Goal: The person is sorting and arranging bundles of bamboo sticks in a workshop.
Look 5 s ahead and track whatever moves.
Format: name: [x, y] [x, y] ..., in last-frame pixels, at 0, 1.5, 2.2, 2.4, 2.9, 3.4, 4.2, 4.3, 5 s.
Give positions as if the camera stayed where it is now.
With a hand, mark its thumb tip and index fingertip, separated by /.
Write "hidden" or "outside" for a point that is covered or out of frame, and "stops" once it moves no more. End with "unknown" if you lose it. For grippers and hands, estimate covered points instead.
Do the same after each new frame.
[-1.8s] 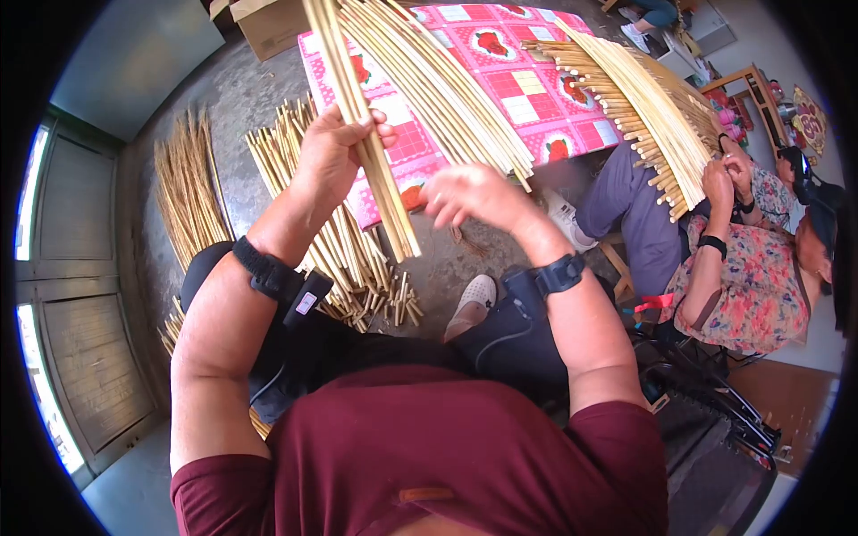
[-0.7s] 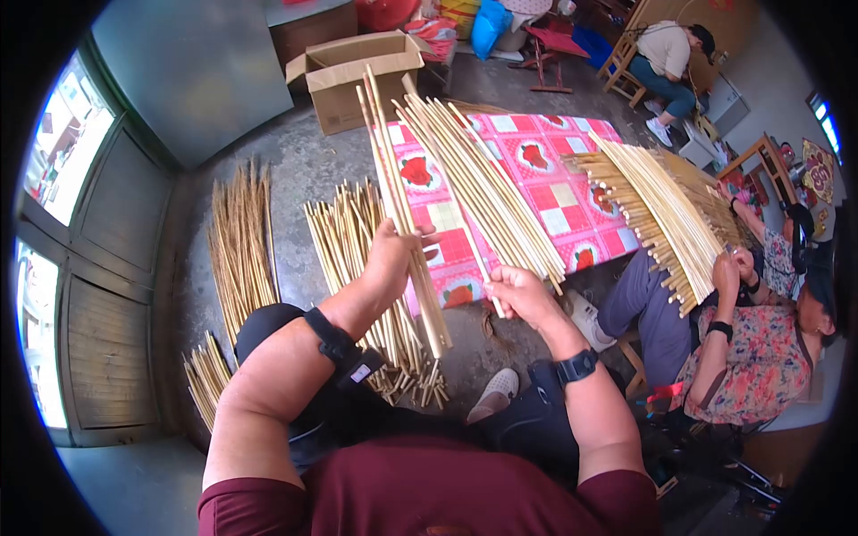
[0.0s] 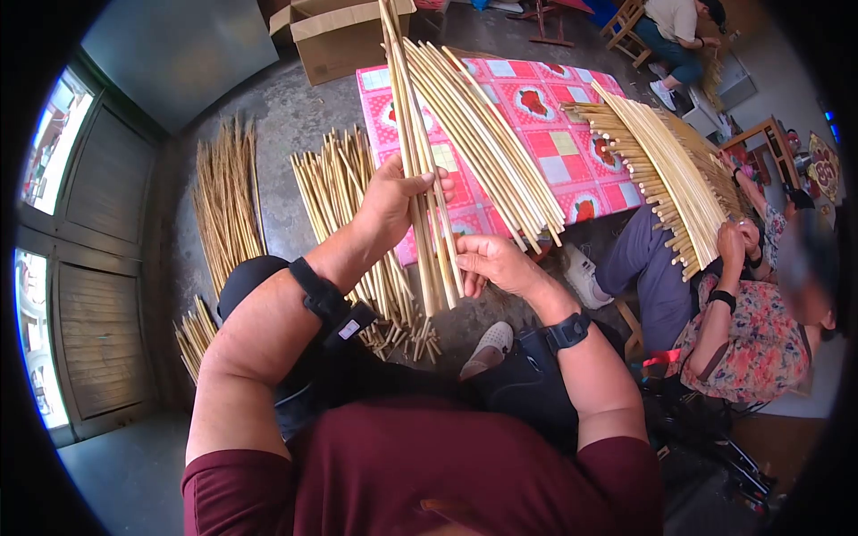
bundle of bamboo sticks: [417, 167] [385, 159] [411, 167] [403, 161] [392, 160] [371, 163] [398, 161] [404, 158] [427, 162]
single bamboo stick: hidden [445, 111] [431, 172] hidden hidden hidden hidden hidden hidden
single bamboo stick: hidden hidden hidden hidden hidden [434, 129] [418, 164] hidden hidden
left hand: [429, 173]/[431, 156] [404, 169]/[403, 164] [427, 171]/[428, 161] [422, 166]/[418, 158] [413, 165]/[407, 159] [390, 172]/[384, 163] [409, 158]/[416, 150] [416, 155]/[419, 146] [441, 161]/[444, 144]
right hand: [457, 258]/[446, 264] [491, 238]/[487, 245] [460, 271]/[449, 268] [481, 261]/[472, 261] [514, 217]/[519, 213] [472, 225]/[478, 227] [452, 248]/[436, 256] [463, 230]/[433, 243] [456, 263]/[433, 256]

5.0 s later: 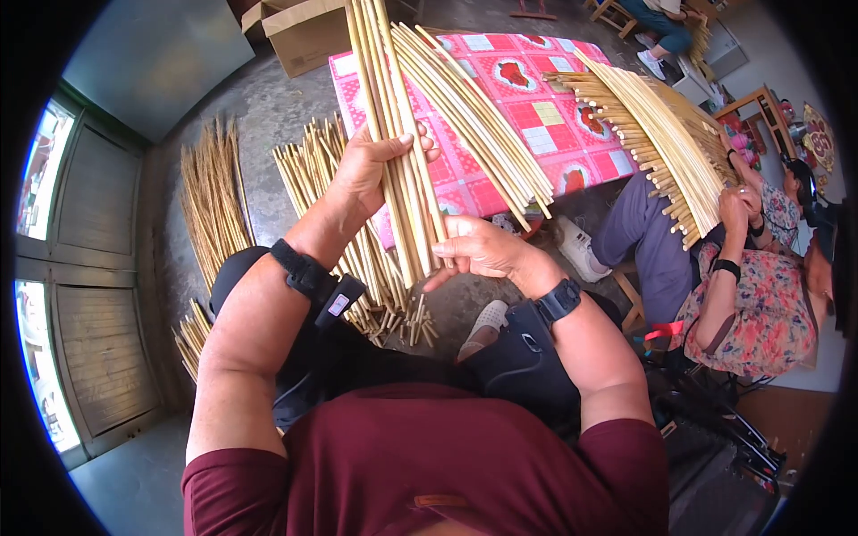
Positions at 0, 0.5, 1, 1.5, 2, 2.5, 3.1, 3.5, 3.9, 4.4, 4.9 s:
bundle of bamboo sticks: [395, 138] [386, 136] [343, 145] [344, 148] [366, 139] [381, 131] [356, 122] [293, 176] [326, 229] [334, 210] [334, 214]
single bamboo stick: hidden hidden hidden [430, 133] [388, 117] [389, 123] hidden hidden hidden hidden hidden
left hand: [410, 136]/[413, 118] [421, 144]/[424, 123] [366, 127]/[371, 139] [366, 148]/[368, 157] [384, 152]/[387, 144] [398, 153]/[403, 145] [369, 125]/[367, 118] [309, 180]/[308, 183] [335, 234]/[327, 229] [347, 239]/[332, 226] [347, 243]/[341, 235]
right hand: [434, 241]/[411, 236] [417, 264]/[405, 263] [508, 194]/[514, 190] [465, 200]/[470, 199] [420, 222]/[417, 230] [418, 235]/[413, 238] [422, 231]/[415, 233] [446, 266]/[450, 246] [446, 280]/[447, 258] [440, 293]/[442, 272] [443, 276]/[445, 254]

